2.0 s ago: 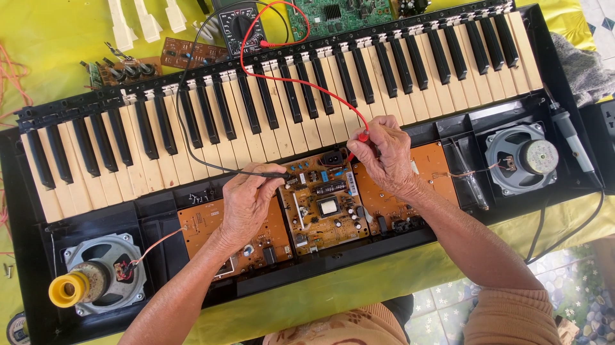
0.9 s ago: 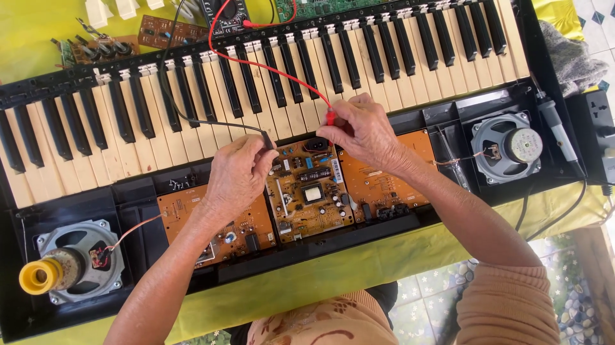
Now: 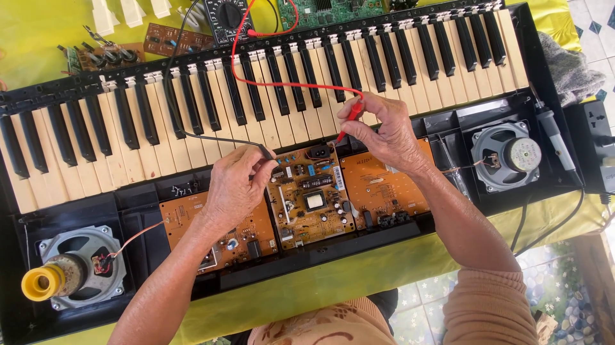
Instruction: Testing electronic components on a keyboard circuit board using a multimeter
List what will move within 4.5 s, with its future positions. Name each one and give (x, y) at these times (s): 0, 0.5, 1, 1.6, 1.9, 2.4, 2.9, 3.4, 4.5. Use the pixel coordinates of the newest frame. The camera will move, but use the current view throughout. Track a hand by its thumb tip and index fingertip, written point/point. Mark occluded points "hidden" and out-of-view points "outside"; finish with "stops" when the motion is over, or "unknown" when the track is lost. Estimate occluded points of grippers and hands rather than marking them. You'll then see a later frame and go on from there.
red multimeter probe: (352, 116) (345, 122) (350, 122) (339, 129) stops
right hand: (339, 124)/(339, 114) (330, 128)/(337, 120) (333, 126)/(339, 119) (325, 136)/(334, 131) (326, 135)/(335, 129) (328, 135)/(336, 127) (328, 134)/(335, 128) stops

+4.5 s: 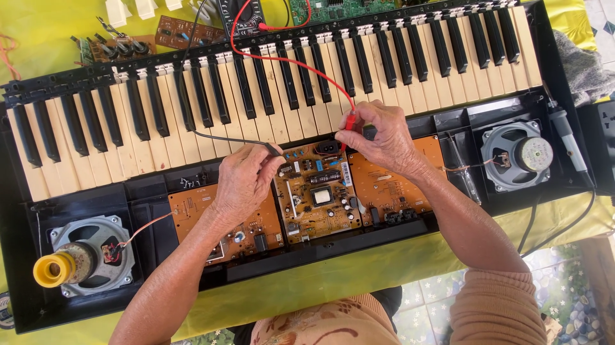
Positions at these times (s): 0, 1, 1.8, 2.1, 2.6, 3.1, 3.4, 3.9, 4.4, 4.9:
red multimeter probe: (349, 125) (350, 124) (345, 129) (344, 127) (347, 126) (348, 125) (348, 124) (349, 125) (373, 133) (374, 139)
right hand: (335, 133)/(343, 127) (334, 133)/(340, 125) (334, 145)/(343, 132) (336, 142)/(346, 132) (337, 141)/(344, 131) (337, 137)/(342, 128) (336, 138)/(340, 127) (337, 139)/(339, 131) (360, 140)/(363, 133) (358, 142)/(361, 135)

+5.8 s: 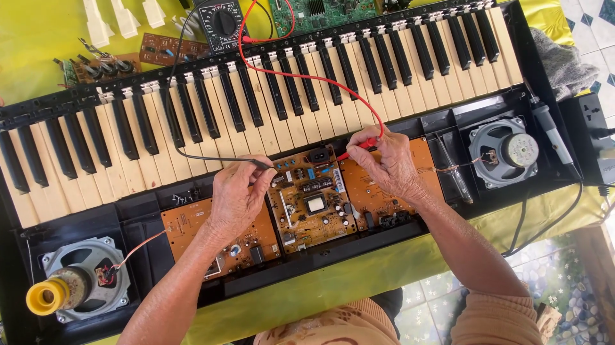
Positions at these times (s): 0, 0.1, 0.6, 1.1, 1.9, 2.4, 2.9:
red multimeter probe: (361, 147) (361, 147) (360, 148) (357, 147) (336, 140) (339, 131) (318, 147)
black multimeter probe: (261, 165) (262, 165) (262, 165) (263, 165) (263, 166) (265, 167) (276, 157)
right hand: (349, 146)/(349, 146) (349, 146)/(348, 146) (346, 147)/(346, 146) (341, 147)/(345, 143) (344, 142)/(345, 136) (331, 136)/(337, 136) (318, 149)/(317, 147)

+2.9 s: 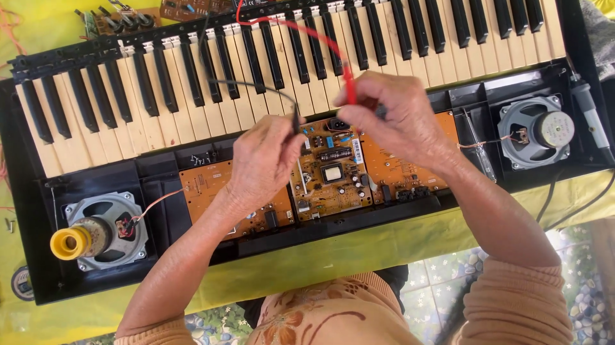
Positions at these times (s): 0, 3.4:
red multimeter probe: (351, 91) (468, 8)
black multimeter probe: (296, 120) (450, 25)
right hand: (344, 106)/(343, 105) outside

